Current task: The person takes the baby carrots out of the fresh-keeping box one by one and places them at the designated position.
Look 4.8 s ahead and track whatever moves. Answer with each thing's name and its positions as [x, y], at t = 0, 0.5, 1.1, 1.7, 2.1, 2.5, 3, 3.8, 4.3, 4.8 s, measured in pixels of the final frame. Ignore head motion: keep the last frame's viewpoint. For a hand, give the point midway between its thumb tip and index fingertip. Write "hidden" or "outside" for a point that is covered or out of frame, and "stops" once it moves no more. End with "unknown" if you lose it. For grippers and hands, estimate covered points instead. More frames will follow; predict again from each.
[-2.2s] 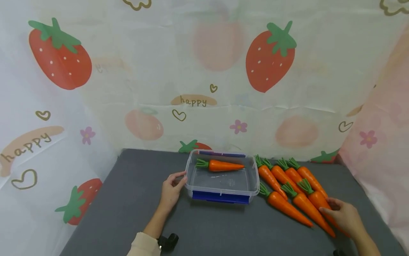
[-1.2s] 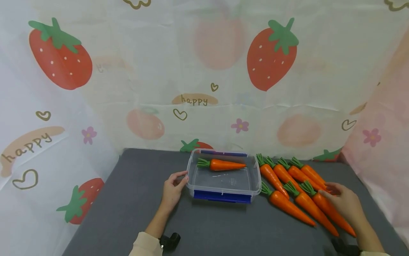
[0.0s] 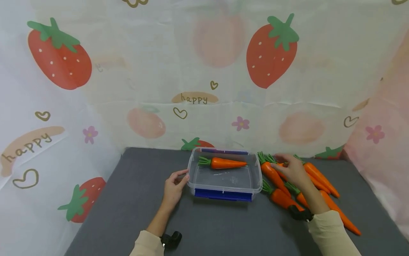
right hand: [264, 158] [248, 155] [234, 156] [223, 157] [221, 158] [217, 159] [216, 161] [217, 167] [217, 166] [219, 158]

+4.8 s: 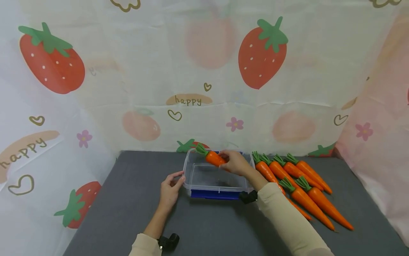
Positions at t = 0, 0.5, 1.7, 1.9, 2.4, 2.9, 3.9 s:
orange toy carrot with green leaves: [220, 162] [227, 155] [271, 150] [281, 154] [304, 165] [324, 178] [336, 197]
right hand: [215, 159] [222, 153] [263, 147] [272, 150] [294, 160] [311, 173] [323, 188]

